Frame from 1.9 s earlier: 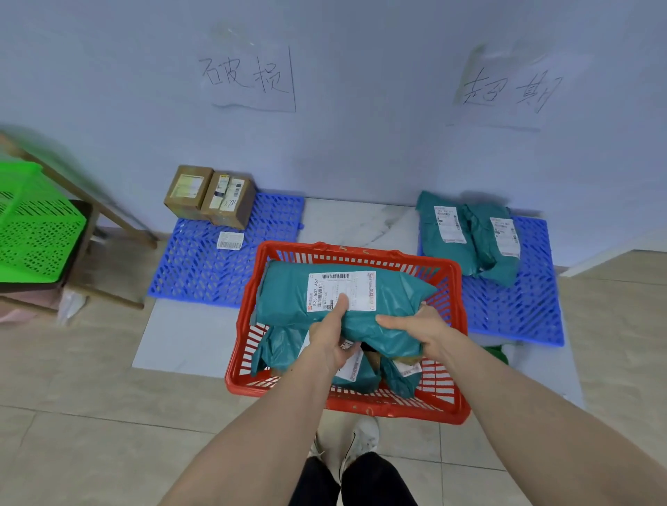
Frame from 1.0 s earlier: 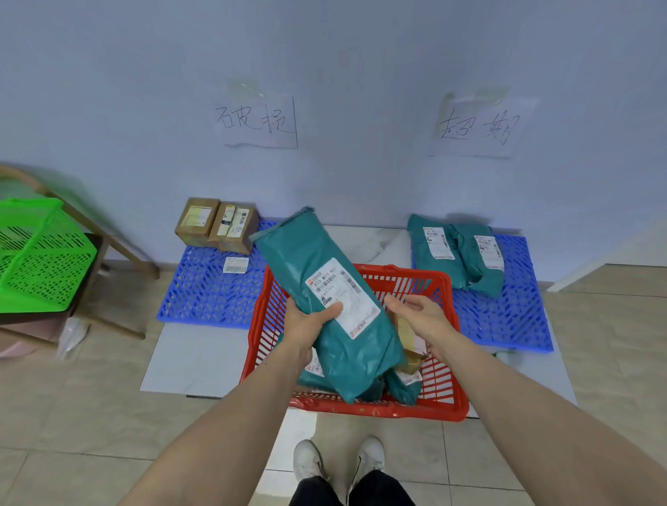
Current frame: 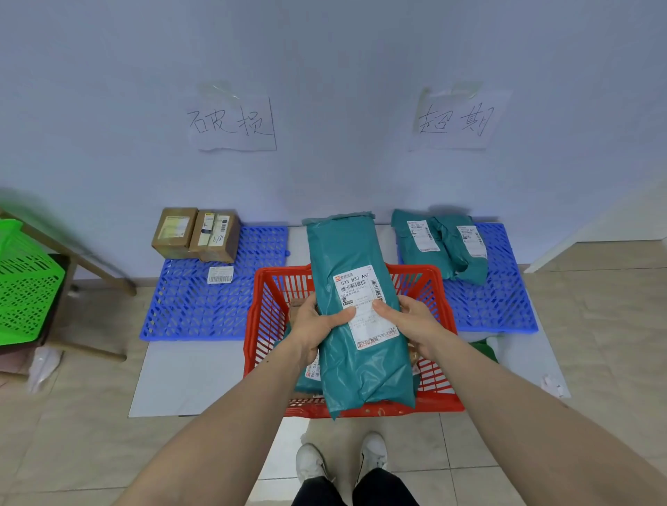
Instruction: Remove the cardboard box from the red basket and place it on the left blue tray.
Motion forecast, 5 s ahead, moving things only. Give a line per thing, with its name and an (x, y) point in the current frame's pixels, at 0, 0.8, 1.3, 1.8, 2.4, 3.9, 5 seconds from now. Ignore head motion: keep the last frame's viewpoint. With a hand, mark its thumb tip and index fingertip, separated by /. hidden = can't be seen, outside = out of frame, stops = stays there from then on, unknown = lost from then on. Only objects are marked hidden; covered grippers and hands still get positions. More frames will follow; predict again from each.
large green mailer package: (357, 311) (497, 299) (543, 296) (515, 298) (472, 301) (487, 303) (487, 303)
left hand: (359, 314)/(343, 295) (489, 289)/(464, 282) (532, 293)/(510, 297) (515, 305)/(500, 311) (471, 309)/(459, 318) (365, 312)/(363, 325) (310, 308)/(292, 319)
right hand: (370, 304)/(376, 301) (502, 291)/(500, 287) (539, 276)/(536, 276) (506, 284)/(503, 274) (478, 293)/(477, 274) (394, 301)/(395, 301) (364, 308)/(367, 315)

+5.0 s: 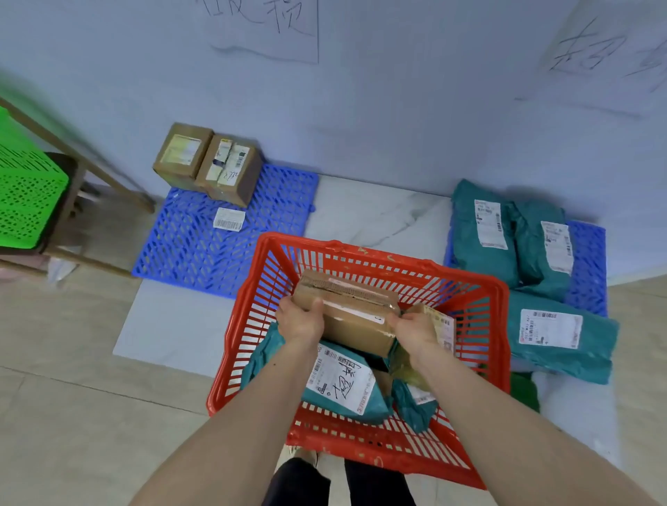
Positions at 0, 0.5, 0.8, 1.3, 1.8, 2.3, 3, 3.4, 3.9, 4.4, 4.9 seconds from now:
long taped cardboard box: (347, 311) (352, 300) (353, 286) (350, 277) (344, 296) (353, 286) (367, 272) (351, 258) (263, 204) (256, 181) (280, 192)
left hand: (320, 296)/(297, 300) (311, 306)/(292, 296) (306, 303)/(289, 289) (312, 287)/(279, 266) (312, 275)/(252, 257) (333, 281)/(297, 271) (363, 316)/(329, 278) (348, 298)/(312, 267) (216, 220)/(203, 198) (214, 171)/(219, 166) (251, 186)/(241, 177)
right hand: (389, 311)/(391, 319) (388, 321)/(395, 321) (386, 314)/(405, 308) (387, 313)/(393, 308) (373, 315)/(401, 299) (378, 311)/(381, 307) (390, 298)/(391, 295) (376, 275)/(376, 282) (234, 219)/(260, 229) (228, 175)/(247, 194) (258, 185)/(274, 205)

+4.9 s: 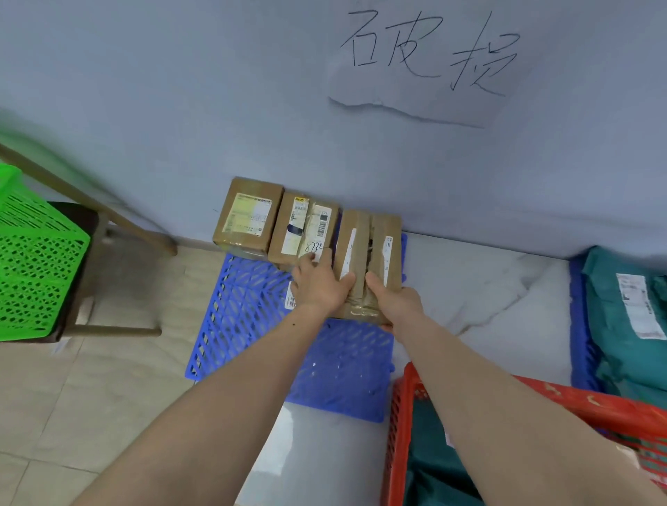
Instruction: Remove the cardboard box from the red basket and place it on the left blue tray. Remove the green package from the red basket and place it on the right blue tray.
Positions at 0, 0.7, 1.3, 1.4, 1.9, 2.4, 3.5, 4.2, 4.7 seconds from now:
green package with handwritten label: (438, 490) (438, 490) (438, 490) (438, 490) (438, 490) (438, 490) (461, 486) (501, 424) (496, 407)
left hand: (354, 271)/(331, 252) (346, 273)/(319, 242) (349, 273)/(330, 258) (354, 275)/(336, 260) (456, 351)/(438, 330) outside/(524, 479) outside outside outside
right hand: (363, 270)/(374, 288) (360, 268)/(372, 275) (382, 270)/(392, 291) (389, 272)/(407, 294) (517, 365)/(502, 371) outside outside outside outside

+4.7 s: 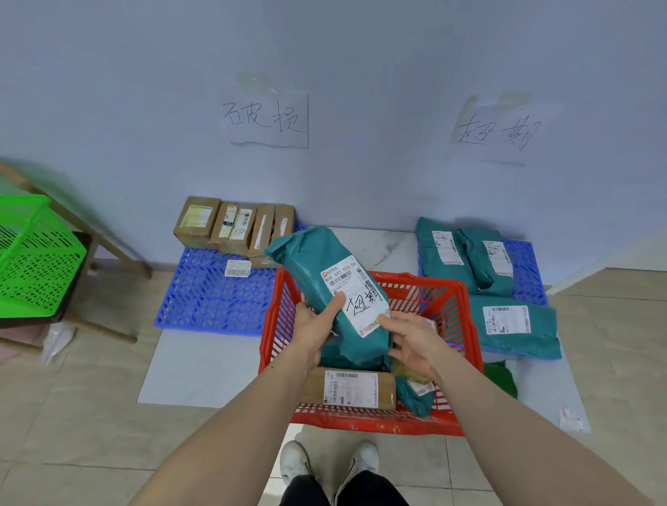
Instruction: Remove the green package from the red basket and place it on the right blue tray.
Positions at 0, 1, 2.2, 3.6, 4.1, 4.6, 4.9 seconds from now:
green package with handwritten label: (336, 292) (362, 300) (543, 301) (509, 267) (526, 260) stops
left hand: (343, 295)/(328, 297) (354, 300)/(352, 293) (576, 289)/(548, 292) (526, 268)/(497, 249) (532, 255)/(513, 248) (515, 263)/(496, 260) (459, 282)/(446, 281)
right hand: (374, 319)/(370, 316) (378, 308)/(379, 306) (593, 302)/(582, 306) (535, 264)/(530, 265) (554, 257)/(554, 254) (531, 255)/(524, 250) (477, 270)/(471, 266)

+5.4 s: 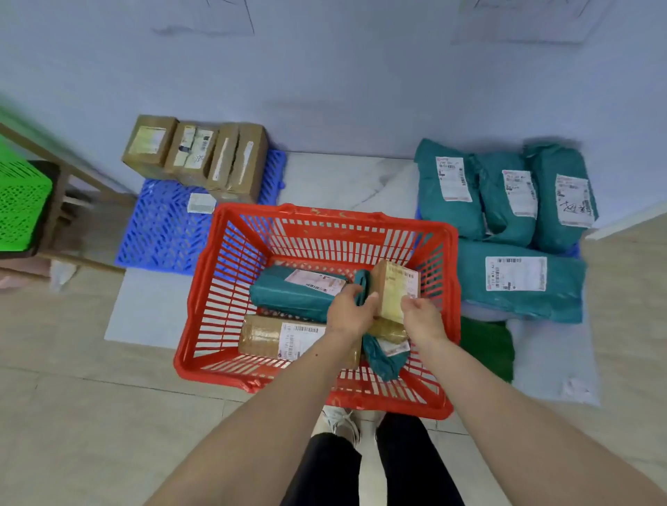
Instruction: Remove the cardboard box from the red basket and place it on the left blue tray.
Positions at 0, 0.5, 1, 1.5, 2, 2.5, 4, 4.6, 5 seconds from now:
small cardboard box with yellow label: (393, 298) (393, 297) (391, 298) (393, 298) (390, 299) (377, 297) (347, 271) (189, 267) (116, 252)
left hand: (376, 291)/(360, 284) (389, 302)/(367, 290) (398, 303)/(365, 311) (392, 306)/(363, 314) (401, 309)/(359, 313) (379, 312)/(351, 294) (342, 297)/(321, 272) (162, 292)/(169, 267) (85, 271)/(105, 251)
right hand: (405, 296)/(403, 301) (402, 302)/(403, 304) (400, 304)/(404, 305) (402, 301)/(406, 305) (408, 299)/(411, 301) (401, 299)/(412, 300) (360, 276)/(359, 270) (194, 274)/(209, 267) (117, 256)/(138, 255)

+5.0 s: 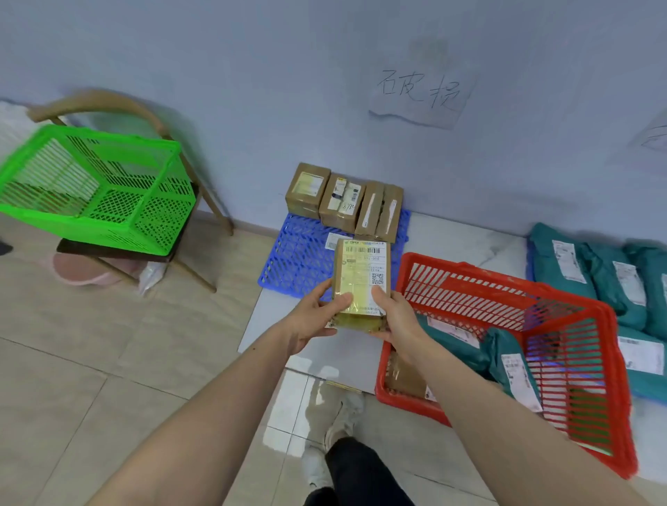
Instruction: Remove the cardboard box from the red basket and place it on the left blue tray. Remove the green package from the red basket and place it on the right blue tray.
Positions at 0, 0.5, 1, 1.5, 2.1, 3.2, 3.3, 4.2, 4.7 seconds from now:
small cardboard box with yellow label: (362, 283) (339, 225) (341, 187) (342, 184) (339, 174) (347, 183) stops
left hand: (353, 295)/(341, 279) (329, 224)/(323, 222) (331, 184)/(331, 190) (332, 180)/(331, 184) (332, 180)/(322, 184) (450, 307)/(438, 308) (449, 314)/(427, 311) (429, 327)/(405, 318) (436, 320)/(409, 320)
right hand: (372, 287)/(370, 287) (344, 224)/(348, 234) (335, 188)/(343, 197) (337, 190)/(345, 191) (352, 183)/(360, 191) (507, 324)/(504, 333) (504, 331)/(500, 341) (453, 337)/(454, 347) (466, 336)/(463, 346)

